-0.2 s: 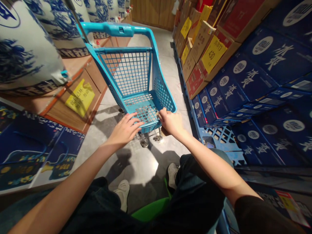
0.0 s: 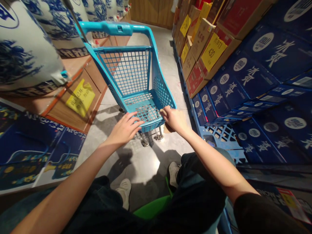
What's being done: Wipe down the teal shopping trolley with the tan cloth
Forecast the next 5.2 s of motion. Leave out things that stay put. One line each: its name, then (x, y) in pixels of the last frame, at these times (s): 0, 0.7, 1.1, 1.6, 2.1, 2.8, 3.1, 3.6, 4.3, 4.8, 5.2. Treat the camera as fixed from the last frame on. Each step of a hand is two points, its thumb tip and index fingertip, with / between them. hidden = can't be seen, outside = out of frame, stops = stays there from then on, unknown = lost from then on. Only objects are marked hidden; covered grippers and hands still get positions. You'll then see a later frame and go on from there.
tan cloth: (167, 124) (168, 124) (172, 123) (172, 121) (175, 119) (178, 115) (174, 119) (169, 124) (168, 122) (169, 122) (166, 124)
right hand: (162, 112)/(165, 112) (163, 111)/(167, 111) (167, 109)/(170, 109) (165, 110)/(168, 110) (168, 109)/(169, 108) (174, 105)/(174, 100) (171, 109)/(170, 102) (164, 112)/(164, 106) (161, 112)/(161, 109) (161, 110)/(163, 110) (158, 112)/(161, 111)

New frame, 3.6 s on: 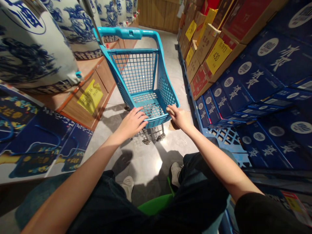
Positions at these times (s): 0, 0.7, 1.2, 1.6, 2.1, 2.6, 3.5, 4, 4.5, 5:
tan cloth: (174, 123) (173, 122) (173, 121) (170, 123) (169, 123) (171, 123) (165, 126) (165, 126) (169, 124) (168, 124)
right hand: (169, 111)/(169, 106) (167, 111)/(166, 109) (166, 109)/(168, 109) (164, 111)/(166, 110) (163, 111)/(165, 112) (164, 110)/(167, 113) (161, 113)/(163, 112) (161, 114)/(162, 113) (165, 112)/(166, 110) (164, 112)/(165, 111)

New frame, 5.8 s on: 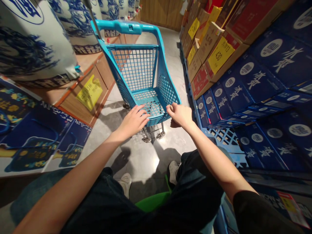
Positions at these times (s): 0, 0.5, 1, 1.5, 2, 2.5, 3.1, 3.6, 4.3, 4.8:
tan cloth: (174, 121) (165, 106) (169, 109) (175, 102) (161, 113) (167, 105) (161, 113) (164, 112) (169, 109) (162, 109)
right hand: (167, 107)/(171, 111) (166, 112)/(160, 106) (170, 114)/(164, 108) (175, 106)/(171, 108) (167, 119)/(155, 113) (168, 109)/(162, 108) (162, 116)/(157, 114) (165, 115)/(160, 115) (170, 112)/(164, 112) (162, 112)/(157, 112)

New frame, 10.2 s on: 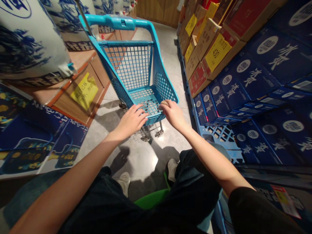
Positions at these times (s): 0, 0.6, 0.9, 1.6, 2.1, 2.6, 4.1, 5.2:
tan cloth: (162, 107) (159, 108) (169, 102) (160, 108) (162, 107) (165, 106) (162, 105) (167, 104)
right hand: (163, 110)/(158, 108) (160, 113)/(154, 111) (169, 105)/(164, 105) (161, 110)/(156, 110) (164, 109)/(159, 109) (166, 108)/(161, 108) (163, 108)/(158, 107) (168, 107)/(163, 106)

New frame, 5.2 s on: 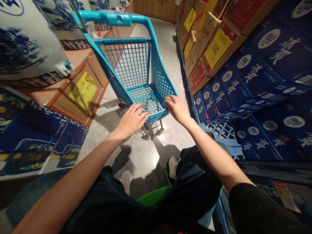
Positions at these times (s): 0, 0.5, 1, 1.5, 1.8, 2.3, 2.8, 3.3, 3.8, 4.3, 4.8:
tan cloth: (167, 102) (167, 103) (167, 101) (168, 101) (156, 109) (155, 110) (158, 108) (155, 109) (157, 108) stops
right hand: (167, 105)/(162, 104) (165, 107)/(161, 107) (167, 104)/(162, 105) (168, 104)/(163, 105) (160, 113)/(153, 112) (159, 115)/(152, 113) (161, 112)/(154, 111) (159, 114)/(152, 112) (161, 113)/(153, 112) stops

